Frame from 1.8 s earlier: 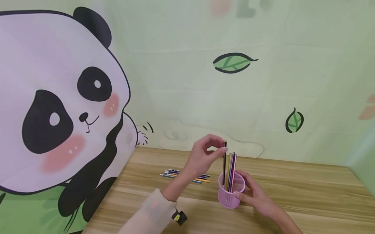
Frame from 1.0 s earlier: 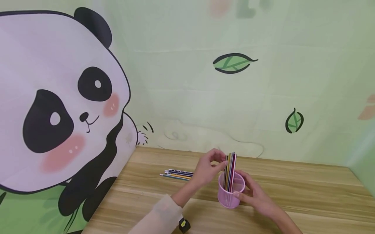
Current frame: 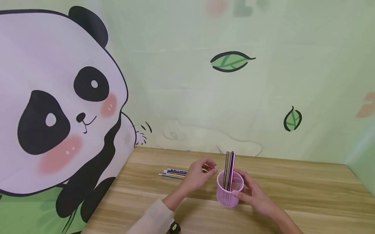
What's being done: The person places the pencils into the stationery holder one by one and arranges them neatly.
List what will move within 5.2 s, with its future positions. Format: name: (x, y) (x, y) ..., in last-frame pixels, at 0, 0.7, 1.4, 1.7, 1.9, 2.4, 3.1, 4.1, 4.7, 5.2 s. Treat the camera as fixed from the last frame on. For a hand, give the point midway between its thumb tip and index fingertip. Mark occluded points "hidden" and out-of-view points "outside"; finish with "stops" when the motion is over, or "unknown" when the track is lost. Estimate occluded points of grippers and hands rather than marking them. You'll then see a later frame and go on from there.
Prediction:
light blue pencil: (179, 178) (179, 178) (172, 177) (175, 186) (175, 188) hidden hidden (224, 168) (233, 178) (234, 179)
left hand: (212, 164) (195, 177) (195, 179) (194, 180) (194, 180) (201, 175) (214, 157) (220, 145) (230, 155) (232, 159)

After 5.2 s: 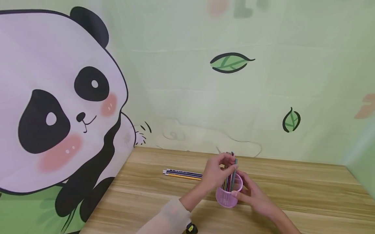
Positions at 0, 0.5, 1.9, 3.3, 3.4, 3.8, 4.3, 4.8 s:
yellow pencil: (186, 177) (186, 177) (183, 182) (184, 186) (184, 187) (184, 187) (184, 188) (190, 186)
left hand: (231, 160) (226, 163) (199, 178) (199, 179) (199, 179) (199, 179) (200, 178) (206, 167)

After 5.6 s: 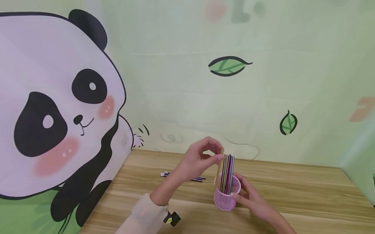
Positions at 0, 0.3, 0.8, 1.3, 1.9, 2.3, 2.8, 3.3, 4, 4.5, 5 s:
yellow pencil: (219, 172) (221, 168) (221, 174) (224, 177) stops
dark blue striped pencil: (195, 180) (195, 180) (195, 180) (195, 180) (195, 180) (195, 180) (195, 180) (182, 178) (180, 187) (180, 188) (183, 189)
left hand: (218, 151) (219, 147) (218, 150) (221, 156) (218, 160) (207, 162) (195, 173) (194, 177) stops

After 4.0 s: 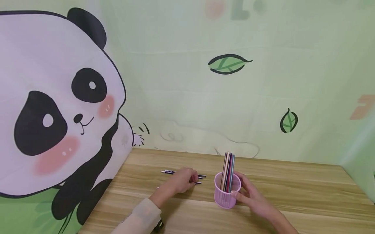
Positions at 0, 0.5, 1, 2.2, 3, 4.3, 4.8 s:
dark blue striped pencil: (180, 185) (181, 186) (184, 188) hidden (234, 178) (230, 176) hidden
left hand: (193, 178) (193, 178) (194, 177) (217, 158) (225, 158) (221, 166) (203, 164)

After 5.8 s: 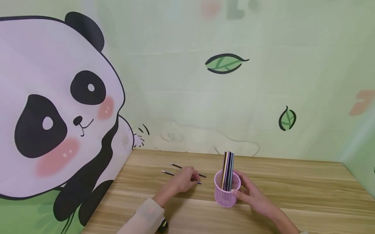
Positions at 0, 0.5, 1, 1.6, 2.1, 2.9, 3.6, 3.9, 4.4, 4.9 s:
dark blue striped pencil: (182, 177) (178, 186) (184, 185) (208, 168) (218, 170) (227, 175) (227, 174) (227, 174) hidden hidden
left hand: (195, 177) (195, 177) (198, 170) (212, 154) (214, 149) (224, 156) (222, 161) (214, 159) (202, 168) (199, 173)

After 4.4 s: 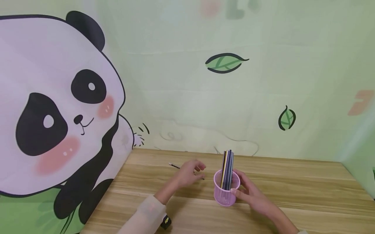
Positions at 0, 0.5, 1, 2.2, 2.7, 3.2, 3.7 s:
dark striped pencil: (179, 168) (189, 171) (183, 180) (196, 182) hidden (223, 167) (229, 176)
left hand: (201, 168) (199, 173) (197, 177) (209, 166) (214, 151) (214, 146) (220, 152)

